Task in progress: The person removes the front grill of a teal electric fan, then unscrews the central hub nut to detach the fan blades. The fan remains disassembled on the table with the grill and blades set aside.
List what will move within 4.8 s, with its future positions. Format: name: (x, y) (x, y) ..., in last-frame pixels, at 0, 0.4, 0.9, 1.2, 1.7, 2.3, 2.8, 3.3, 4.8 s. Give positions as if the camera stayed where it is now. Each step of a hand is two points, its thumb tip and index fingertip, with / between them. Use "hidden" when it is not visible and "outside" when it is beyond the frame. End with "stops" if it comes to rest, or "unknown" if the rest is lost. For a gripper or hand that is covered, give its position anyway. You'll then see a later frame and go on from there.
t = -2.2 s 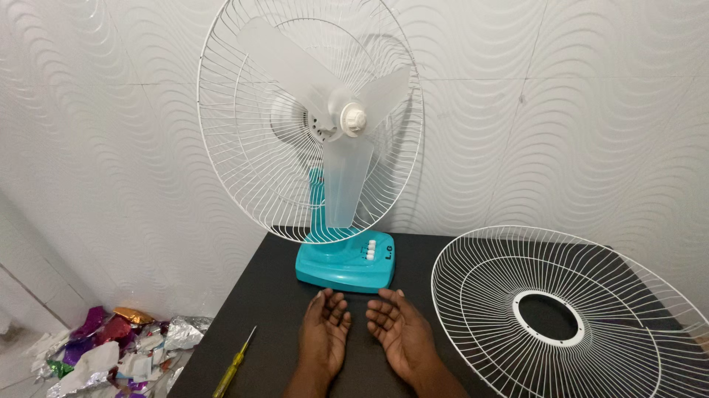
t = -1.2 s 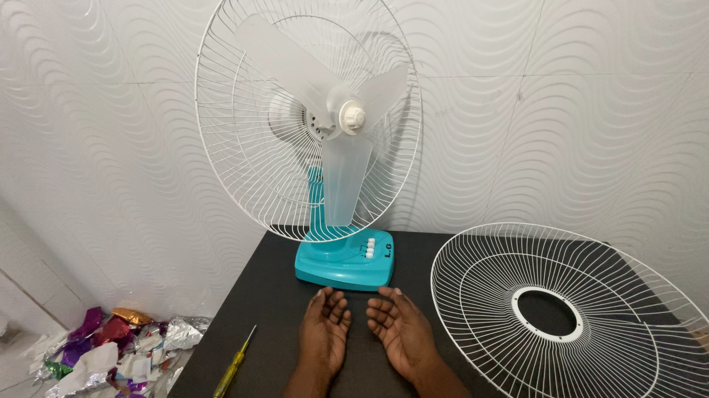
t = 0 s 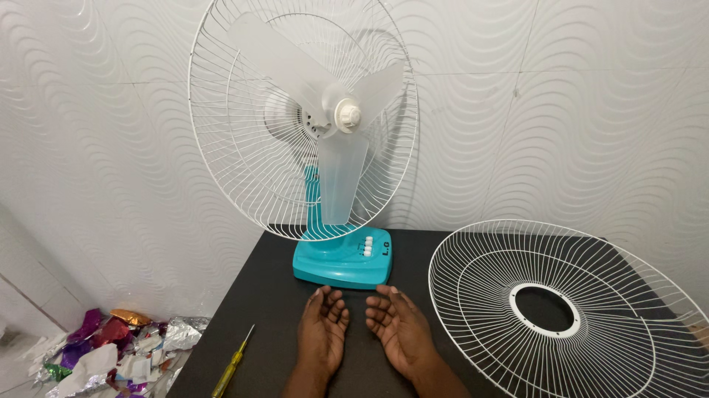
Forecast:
white wire front grill: (556, 308) (556, 308) (556, 308) (556, 308) (552, 304) (549, 273) (531, 172) (524, 135) (333, 175)
teal table fan: (317, 174) (317, 174) (317, 174) (317, 174) (312, 170) (313, 170) (314, 165) (311, 167) (370, 204)
white hub nut: (349, 115) (349, 115) (349, 115) (349, 115) (349, 115) (349, 115) (349, 115) (349, 115) (301, 125)
left hand: (317, 290)/(327, 289) (319, 290)/(328, 290) (296, 234)/(278, 234) (271, 198)/(260, 193) (264, 195)/(269, 198) (243, 184)/(251, 180) (236, 179)/(265, 183) (234, 181)/(267, 186) (266, 234)/(295, 226)
right hand: (393, 289)/(378, 289) (398, 290)/(383, 289) (395, 281)/(382, 292) (384, 267)/(384, 269) (407, 292)/(429, 269) (445, 268)/(451, 265) (547, 237)/(526, 226) (663, 240)/(639, 228) (486, 191)/(462, 180)

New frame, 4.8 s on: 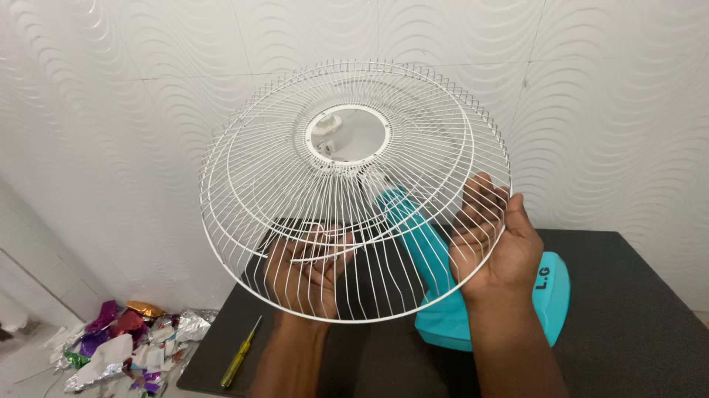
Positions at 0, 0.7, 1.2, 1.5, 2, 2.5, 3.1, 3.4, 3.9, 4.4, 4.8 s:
white wire front grill: (354, 177) (353, 228) (356, 235) (352, 238) (354, 237) (352, 235) (349, 234) (345, 233) (340, 235) (338, 233) (346, 229)
teal table fan: (397, 208) (405, 243) (410, 250) (410, 253) (410, 251) (409, 255) (408, 254) (407, 254) (404, 252) (403, 248) (411, 244)
white hub nut: (326, 124) (320, 199) (324, 215) (322, 223) (322, 221) (320, 221) (320, 221) (320, 218) (320, 218) (318, 217) (327, 216)
left hand: (286, 238)/(317, 231) (315, 299)/(338, 290) (348, 317)/(366, 308) (348, 325)/(370, 318) (335, 349)/(366, 333) (319, 363)/(326, 362) (265, 274)/(259, 281) (257, 271)/(263, 285) (255, 271)/(262, 276) (258, 265)/(262, 281) (269, 271)/(258, 293)
right hand: (523, 195)/(497, 184) (490, 205)/(468, 202) (487, 209)/(466, 209) (478, 217)/(459, 222) (477, 220)/(458, 227) (468, 221)/(448, 226) (455, 226)/(437, 229) (441, 220)/(431, 221) (424, 221)/(430, 202) (427, 218)/(432, 193) (449, 210)/(445, 194)

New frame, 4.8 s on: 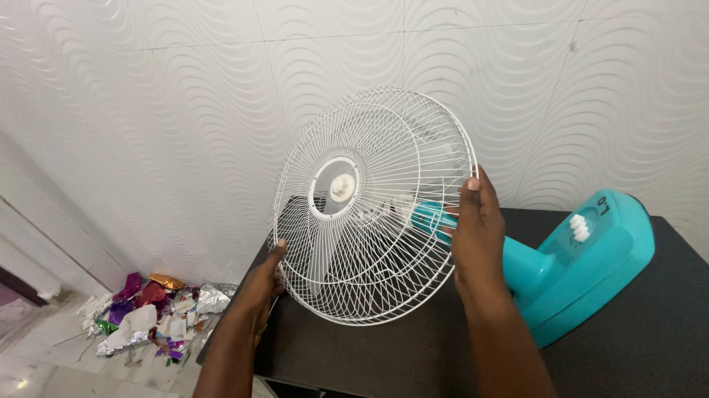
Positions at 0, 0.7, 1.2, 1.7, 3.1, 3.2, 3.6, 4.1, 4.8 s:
teal table fan: (430, 216) (437, 218) (436, 215) (442, 209) (441, 199) (442, 198) (438, 198) (440, 200) (429, 195)
white hub nut: (341, 186) (347, 187) (343, 187) (347, 186) (358, 193) (359, 194) (355, 193) (357, 193) (348, 190)
left hand: (283, 243)/(274, 264) (285, 244)/(290, 265) (284, 243)/(276, 265) (284, 241)/(286, 264) (292, 250)/(289, 269) (291, 251)/(285, 271) (289, 250)/(284, 271) (291, 243)/(284, 256) (275, 242)/(282, 243)
right hand: (473, 178)/(468, 162) (492, 223)/(504, 213) (462, 250)/(497, 219) (468, 241)/(496, 207) (478, 223)/(504, 203) (506, 216)/(506, 207) (453, 235)/(490, 209) (444, 237)/(495, 210) (439, 226)/(480, 202)

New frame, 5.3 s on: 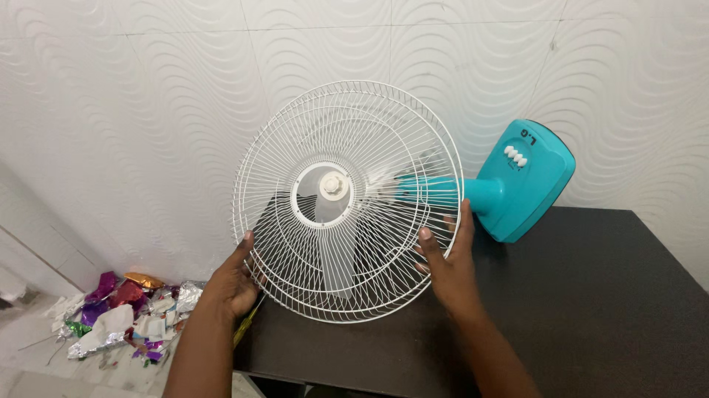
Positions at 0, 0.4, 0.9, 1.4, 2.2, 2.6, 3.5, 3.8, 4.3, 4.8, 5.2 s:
white wire front grill: (341, 199) (344, 197) (345, 193) (403, 160) (650, 195) (675, 321) (688, 336) (682, 335) (676, 332) (673, 322) (683, 323)
translucent fan blades: (333, 196) (336, 193) (350, 194) stops
white hub nut: (332, 185) (335, 182) (346, 191) stops
left hand: (250, 234)/(258, 244) (250, 228)/(259, 246) (249, 222)/(243, 235) (283, 194)/(281, 193) (493, 253)/(471, 193) (545, 318)/(568, 290) (606, 366)/(629, 360) (589, 364)/(611, 358) (588, 357)/(612, 347) (595, 357)/(620, 341) (603, 364)/(624, 338)
right hand: (425, 229)/(468, 205) (425, 228)/(467, 204) (440, 223)/(470, 208) (537, 214)/(563, 203) outside (706, 315)/(694, 308) outside outside outside outside outside

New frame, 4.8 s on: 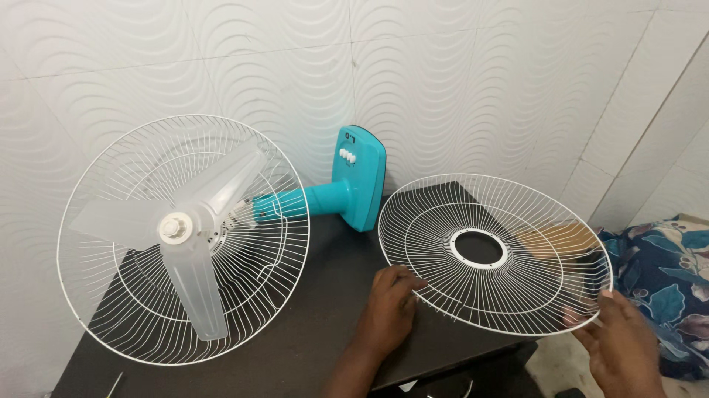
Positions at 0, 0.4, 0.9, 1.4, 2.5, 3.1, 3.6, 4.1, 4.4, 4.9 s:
translucent fan blades: (185, 229) (185, 229) (185, 229) (185, 229) (185, 229) (185, 229) (196, 238) (200, 233) stops
white hub nut: (173, 228) (173, 228) (173, 228) (173, 228) (173, 228) (173, 228) (173, 228) (182, 238) stops
left hand: (416, 302)/(425, 282) (416, 304)/(421, 279) (362, 289)/(364, 271) (226, 291)/(228, 277) (229, 305)/(216, 304) (195, 298)/(193, 310) (179, 294)/(173, 302) (189, 243)/(162, 252) (191, 233)/(165, 250) (185, 227)/(166, 257)
right hand: (605, 293)/(591, 288) (602, 289)/(644, 287) (512, 267)/(541, 253) (293, 283)/(303, 253) (226, 292)/(233, 261) (227, 293)/(235, 279) (210, 264)/(224, 260) (210, 264)/(222, 262) (212, 264)/(224, 261) (206, 269)/(215, 270)

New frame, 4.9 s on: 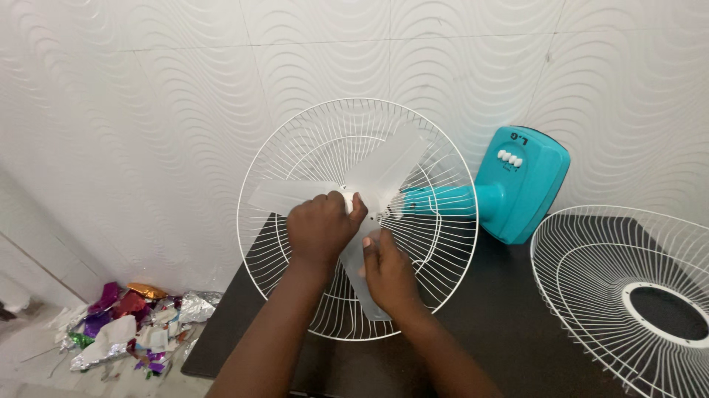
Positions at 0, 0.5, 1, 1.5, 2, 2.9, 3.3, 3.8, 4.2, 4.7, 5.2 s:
left hand: (357, 194)/(335, 217) (363, 206)/(334, 213) (361, 202)/(335, 216) (356, 196)/(333, 218) (361, 203)/(334, 211) (355, 193)/(335, 218) (365, 207)/(335, 216) (361, 201)/(335, 218) (362, 201)/(334, 218) (362, 202)/(334, 210) (358, 197)/(335, 212)
right hand: (365, 239)/(368, 242) (377, 233)/(384, 218) (370, 238)/(374, 241) (361, 242)/(363, 242) (377, 230)/(383, 222) (362, 243)/(364, 247) (366, 242)/(370, 245) (366, 242)/(371, 244) (368, 241)/(373, 243) (376, 233)/(380, 231) (368, 237)/(374, 242)

